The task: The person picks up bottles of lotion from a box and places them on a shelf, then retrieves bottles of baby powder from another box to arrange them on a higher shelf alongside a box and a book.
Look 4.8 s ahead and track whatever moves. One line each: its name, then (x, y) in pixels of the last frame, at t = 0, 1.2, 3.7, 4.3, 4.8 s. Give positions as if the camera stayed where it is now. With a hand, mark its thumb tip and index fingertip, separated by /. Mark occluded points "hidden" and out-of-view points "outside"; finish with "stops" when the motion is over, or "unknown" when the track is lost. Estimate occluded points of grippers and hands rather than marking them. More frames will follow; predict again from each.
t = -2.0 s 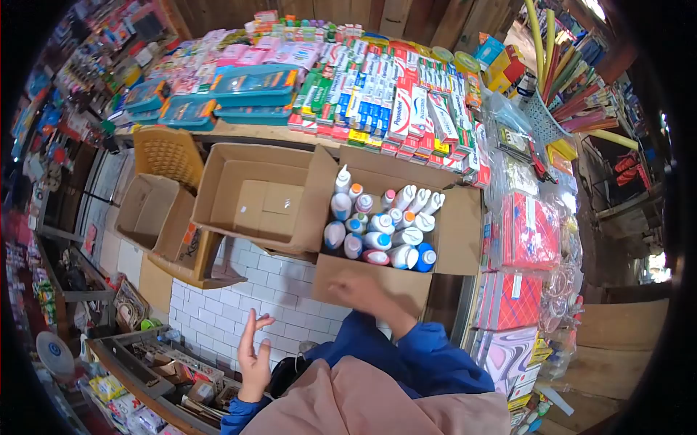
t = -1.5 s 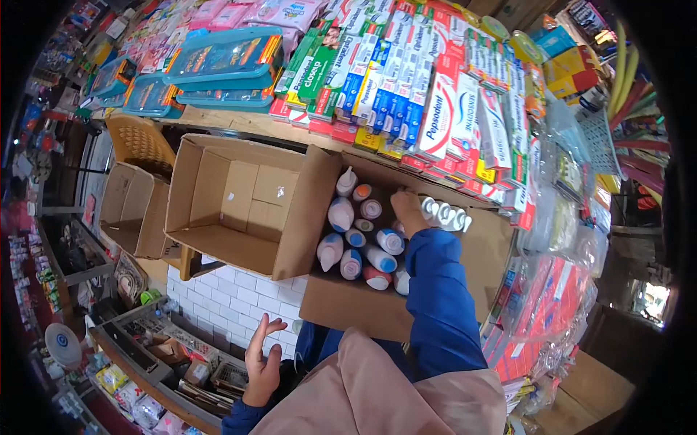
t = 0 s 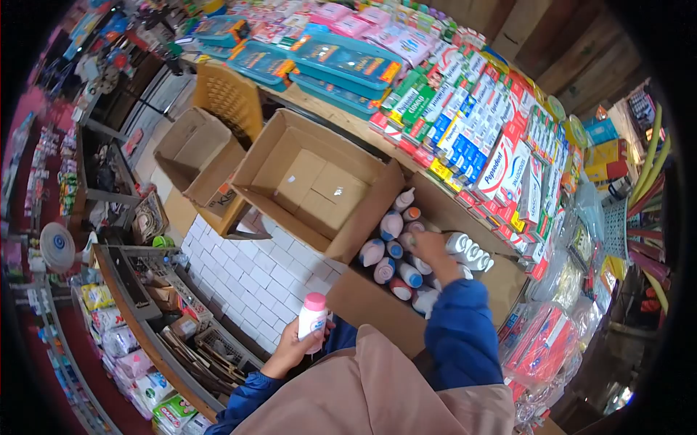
small baby powder bottle with pink cap: (313, 322) (100, 360) hidden hidden hidden
white Pigeon bottle with pale green cap: (409, 240) hidden (95, 381) hidden hidden
left hand: (321, 331)/(324, 316) (104, 359)/(102, 347) (94, 369)/(95, 373) unknown
right hand: (412, 245)/(414, 236) (100, 360)/(91, 355) unknown

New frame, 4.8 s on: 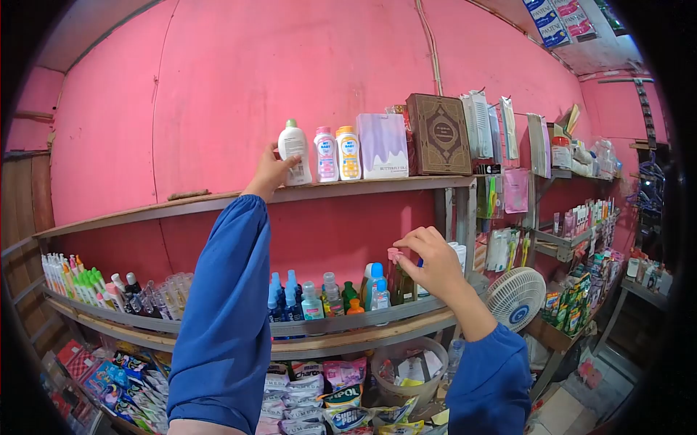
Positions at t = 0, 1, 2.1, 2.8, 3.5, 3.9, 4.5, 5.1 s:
left hand: (300, 155)/(283, 144) (307, 163)/(278, 151) (312, 167)/(285, 154) (310, 173)/(285, 153) outside/(257, 394) outside unknown
right hand: (400, 258)/(401, 247) (400, 289)/(391, 275) (392, 313)/(385, 298) (396, 334)/(389, 316) outside outside unknown

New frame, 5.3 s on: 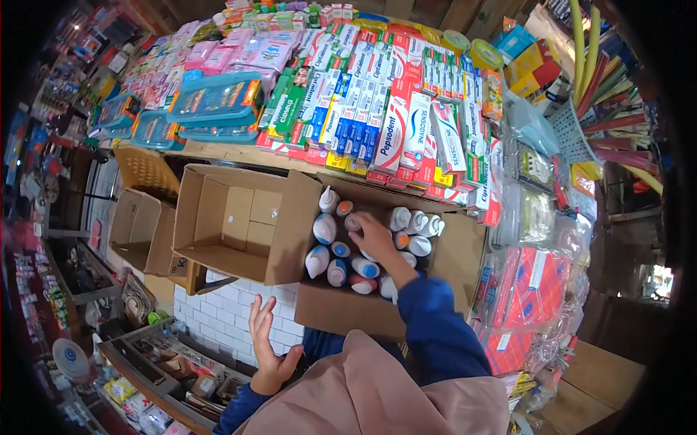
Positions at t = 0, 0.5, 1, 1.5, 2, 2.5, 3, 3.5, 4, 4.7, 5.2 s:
orange-capped powder bottle with pink and green label: (344, 209) (345, 207) (343, 290) (310, 336) (275, 369) outside outside (117, 434) outside outside outside
orange-capped powder bottle with blue and orange label: (401, 240) (401, 240) (401, 240) (400, 241) (400, 241) (188, 422) outside (113, 428) outside hidden hidden
left hand: (302, 344)/(267, 310) (313, 320)/(292, 290) (346, 307)/(336, 277) (327, 346)/(305, 325) (296, 379)/(281, 360) outside/(174, 426) outside (119, 429)/(113, 432) (118, 434)/outside outside outside
right hand: (349, 236)/(350, 218) (345, 213)/(346, 203) (387, 260)/(389, 239) (398, 246)/(399, 238) (404, 245)/(406, 233) outside/(165, 427) outside/(114, 428) (111, 428)/(108, 428) outside unknown

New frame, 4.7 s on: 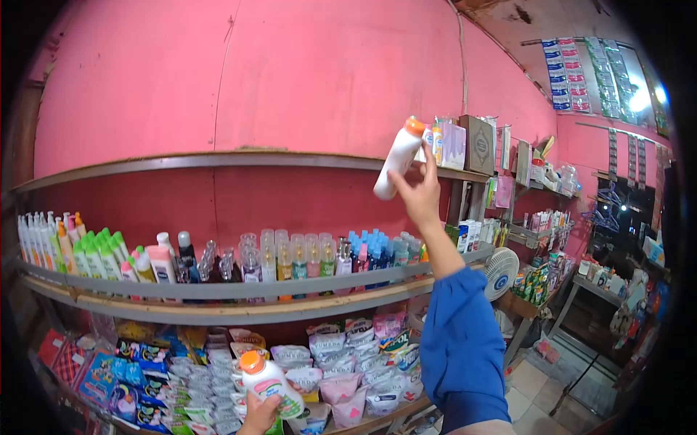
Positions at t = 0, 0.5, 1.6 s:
orange-capped powder bottle with pink and green label: (270, 385) (240, 381) (340, 356)
orange-capped powder bottle with blue and orange label: (399, 159) (400, 130) (406, 131)
left hand: (273, 395)/(275, 374) (245, 386)/(253, 392) (353, 355)/(335, 348)
right hand: (392, 175)/(426, 143) (390, 136)/(416, 116) (388, 151)/(389, 145)

